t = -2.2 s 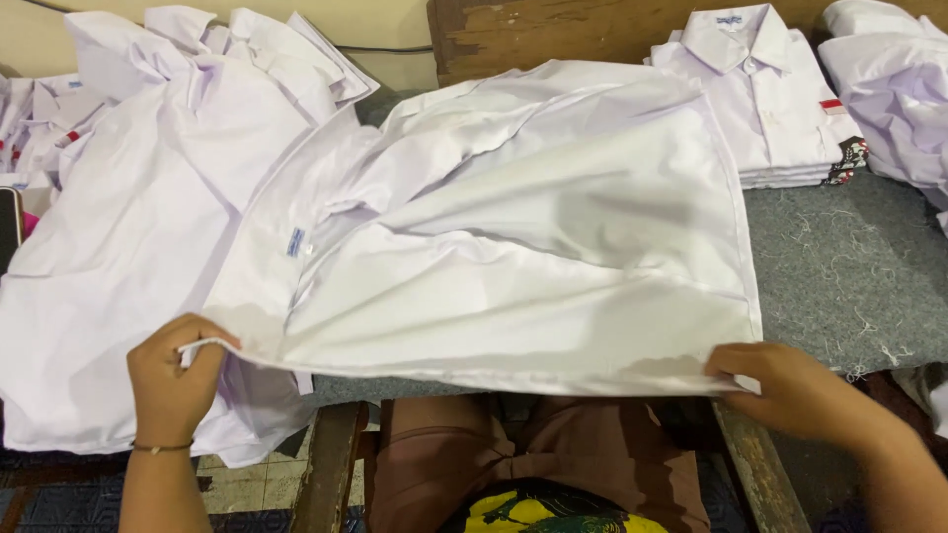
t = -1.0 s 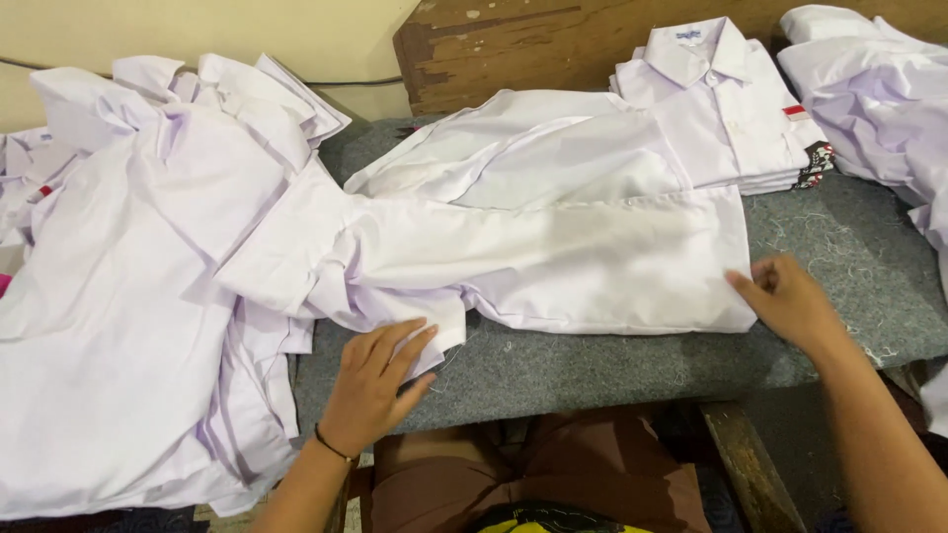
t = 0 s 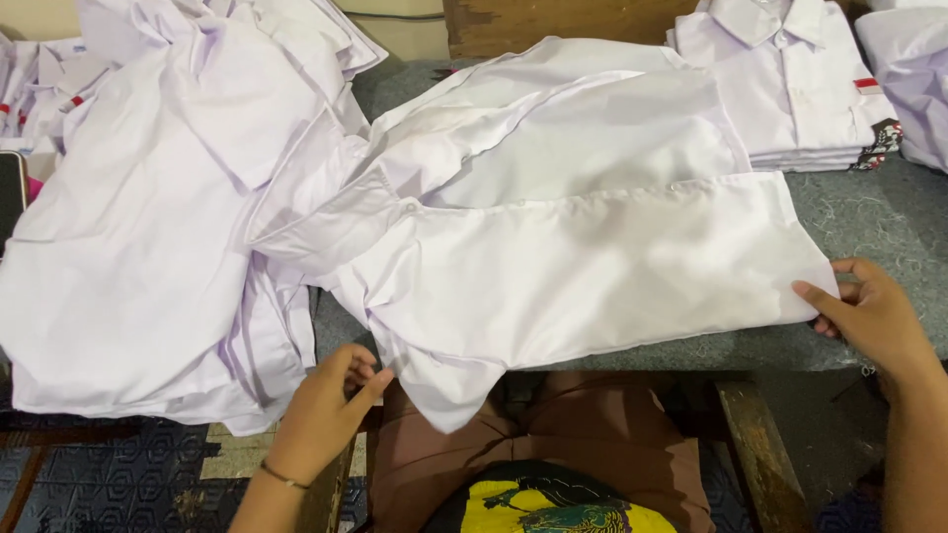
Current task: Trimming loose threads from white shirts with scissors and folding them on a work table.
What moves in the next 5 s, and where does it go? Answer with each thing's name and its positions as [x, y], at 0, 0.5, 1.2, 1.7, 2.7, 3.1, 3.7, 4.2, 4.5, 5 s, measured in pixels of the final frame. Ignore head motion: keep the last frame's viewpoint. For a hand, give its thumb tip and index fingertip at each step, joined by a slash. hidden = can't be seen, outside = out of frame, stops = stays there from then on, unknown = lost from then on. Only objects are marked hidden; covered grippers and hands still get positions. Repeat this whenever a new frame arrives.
white short-sleeved shirt: [541, 207] [538, 209] [541, 218] [541, 217] [532, 219] stops
left hand: [398, 383]/[384, 371] [414, 399]/[407, 392] [356, 288]/[326, 261] [338, 305]/[315, 305] [353, 418]/[339, 434] [355, 357]/[350, 351] [359, 286]/[365, 242] [329, 308]/[316, 274] [344, 330]/[349, 311] [331, 346]/[343, 327]
right hand: [800, 287]/[819, 280] [804, 288]/[838, 265] [477, 393]/[472, 393] [495, 403]/[481, 394] [340, 191]/[343, 183] [556, 210]/[556, 204] [785, 242]/[805, 250] [804, 265]/[820, 301] [824, 285]/[838, 317] [812, 293]/[823, 307]

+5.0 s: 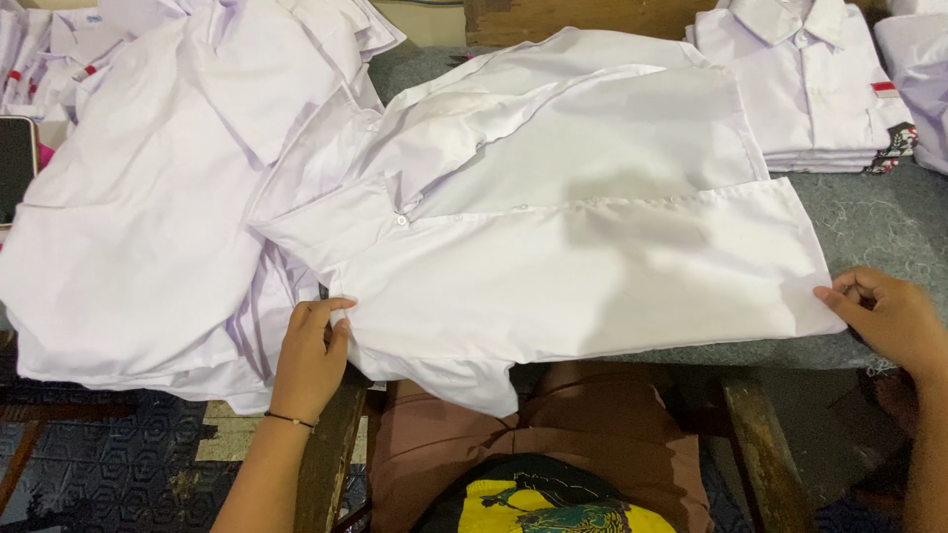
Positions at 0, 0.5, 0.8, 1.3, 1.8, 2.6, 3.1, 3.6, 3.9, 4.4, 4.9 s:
white short-sleeved shirt: [544, 206] [540, 206] [534, 207] [523, 207] [517, 202] [507, 207] [511, 210] [513, 209] [527, 207] [528, 211] [528, 217]
left hand: [343, 321]/[354, 303] [354, 300]/[352, 267] [349, 312]/[338, 271] [416, 334]/[377, 265] [407, 346]/[365, 268] [367, 302]/[366, 266] [361, 303]/[368, 265] [361, 305]/[368, 267] [362, 306]/[371, 267] [336, 337]/[312, 322] [378, 377]/[386, 382]
right hand: [822, 289]/[832, 303] [807, 242]/[824, 259] [801, 244]/[818, 254] [440, 275]/[431, 272] [401, 274]/[404, 274] [405, 316]/[387, 303] [395, 371]/[375, 340] [394, 371]/[376, 335] [409, 455]/[404, 457] [463, 356]/[446, 338] [463, 356]/[449, 343]

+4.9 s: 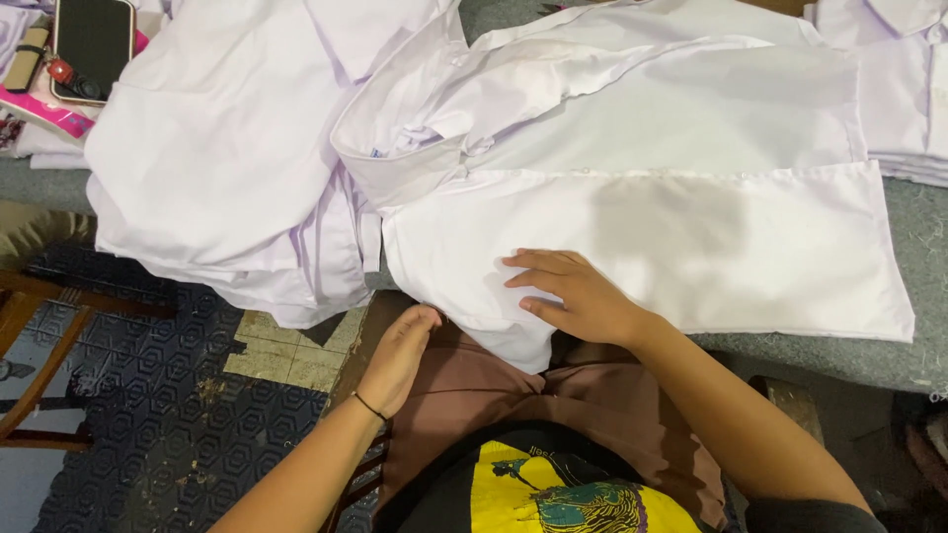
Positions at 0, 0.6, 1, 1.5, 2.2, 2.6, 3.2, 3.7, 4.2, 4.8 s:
left hand: [431, 311]/[437, 317] [426, 307]/[440, 308] [413, 303]/[445, 292] [407, 297]/[449, 286] [405, 275]/[447, 276] [395, 279]/[439, 269] [388, 278]/[447, 276] [387, 267]/[452, 276] [453, 314]/[482, 326] [427, 296]/[477, 299]
right hand: [523, 302]/[510, 288] [519, 290]/[506, 279] [478, 444]/[426, 415] [487, 448]/[480, 424] [512, 421]/[505, 412] [520, 443]/[522, 438] [471, 439]/[446, 421] [482, 404]/[458, 388] [492, 351]/[455, 318] [532, 444]/[491, 417]

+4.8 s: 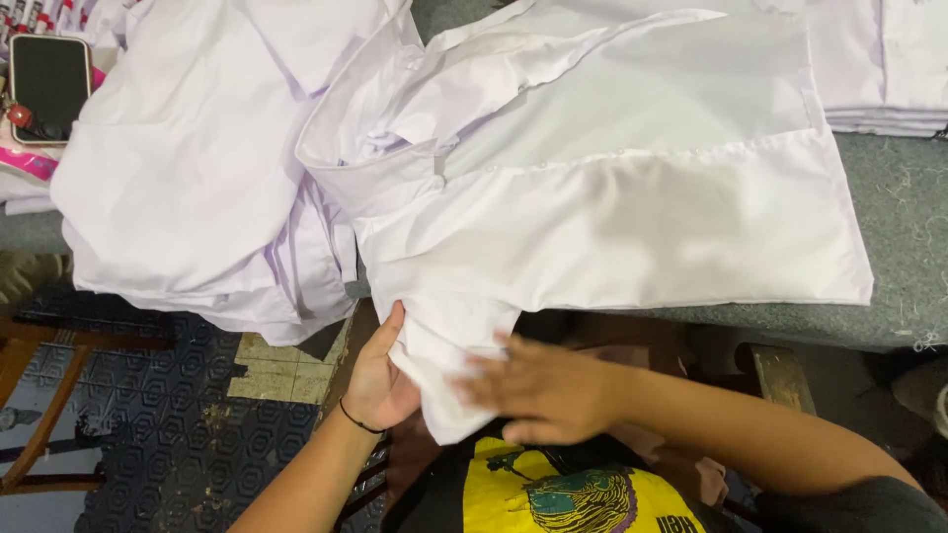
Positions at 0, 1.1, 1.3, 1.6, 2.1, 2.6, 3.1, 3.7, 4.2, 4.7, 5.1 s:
white short-sleeved shirt: [581, 160] [574, 159] [573, 159] [571, 159] [569, 159] [567, 160] [568, 160] [566, 159] [565, 158] [562, 163] [557, 160]
left hand: [398, 302]/[451, 300] [385, 288]/[437, 284] [384, 288]/[438, 284] [379, 291]/[435, 280] [377, 289]/[429, 275] [374, 289]/[425, 273] [371, 290]/[429, 274] [370, 290]/[422, 272] [330, 304]/[421, 271] [411, 320]/[446, 298] [398, 305]/[434, 286]
right hand: [507, 437]/[469, 414] [560, 397]/[565, 400] [566, 351]/[570, 335] [511, 441]/[463, 371] [518, 476]/[483, 437] [512, 480]/[474, 448] [518, 443]/[503, 436] [522, 452]/[510, 443] [501, 391]/[495, 349] [496, 370]/[456, 340] [499, 411]/[466, 380]

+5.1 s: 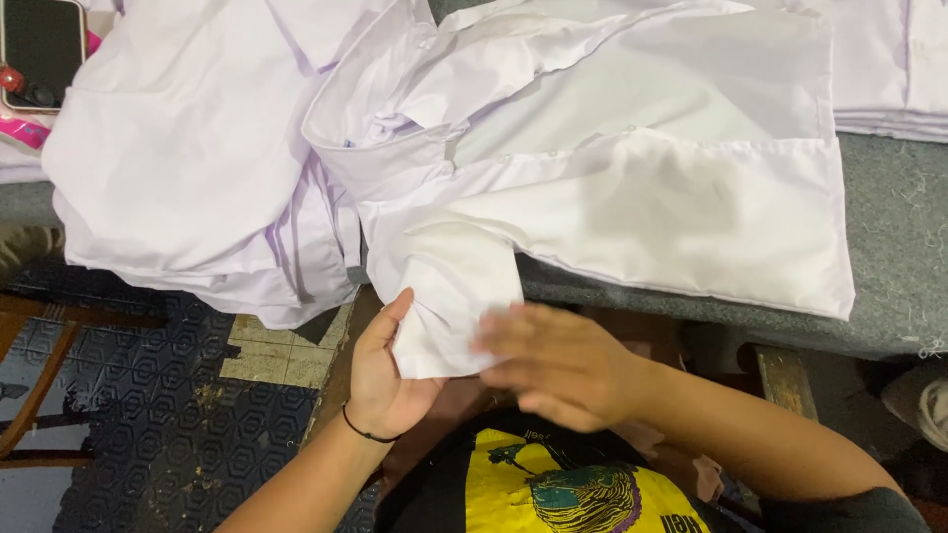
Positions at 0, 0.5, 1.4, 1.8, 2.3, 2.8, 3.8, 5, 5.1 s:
white short-sleeved shirt: [582, 151] [588, 143] [585, 137] [574, 145] [565, 148] [584, 139] [595, 139] [588, 142] [599, 137]
left hand: [409, 295]/[446, 276] [418, 251]/[453, 235] [386, 292]/[380, 318] [498, 205]/[476, 182] [479, 161]/[461, 159] [630, 248]/[638, 192] [790, 347]/[809, 312] [677, 234]/[665, 187] [677, 234]/[665, 186]
right hand: [513, 407]/[481, 374] [532, 342]/[515, 312] [790, 200]/[790, 180] [810, 174]/[825, 185] [839, 161]/[858, 172] [634, 251]/[626, 215] [817, 263]/[820, 227] [852, 203]/[874, 170] [893, 195]/[933, 165]

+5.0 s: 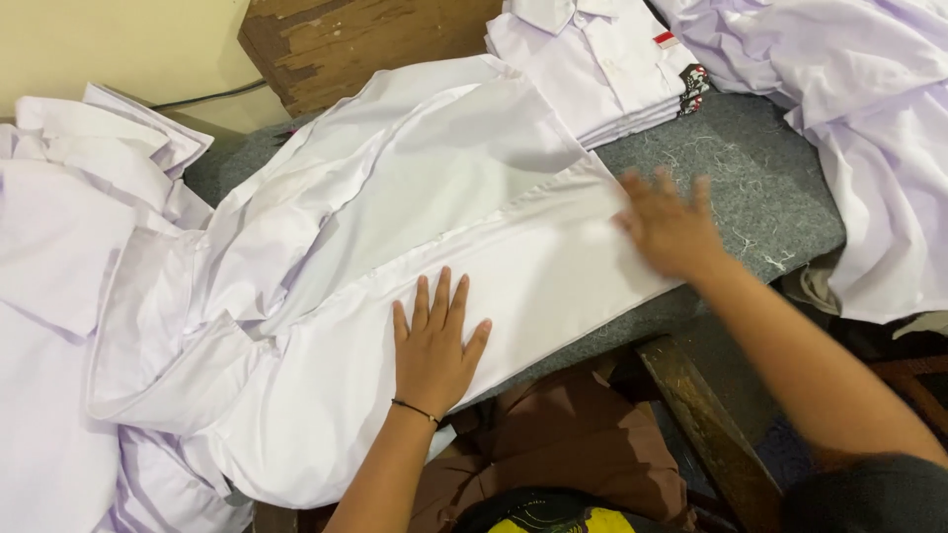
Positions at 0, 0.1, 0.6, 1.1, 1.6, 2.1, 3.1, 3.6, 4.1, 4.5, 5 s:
white short-sleeved shirt: [385, 266] [385, 265] [384, 268] [383, 269] [395, 282] [414, 314] [408, 310] [402, 302] [394, 301] [399, 295] [382, 294]
left hand: [489, 322]/[463, 279] [488, 322]/[463, 279] [484, 329]/[463, 287] [395, 455]/[408, 403] [374, 474]/[399, 453] [394, 508]/[404, 494] [155, 455]/[149, 469] [138, 443]/[26, 420] [132, 337]/[70, 297] [136, 321]/[111, 298] [50, 374]/[52, 345]
right hand: [616, 215]/[618, 179] [641, 193]/[656, 156] [610, 195]/[619, 166] [618, 315]/[612, 269] [652, 305]/[643, 302] [688, 329]/[680, 328] [634, 221]/[656, 228] [593, 173]/[614, 173] [459, 44]/[466, 57] [437, 89]/[445, 72] [466, 12]/[462, 1]

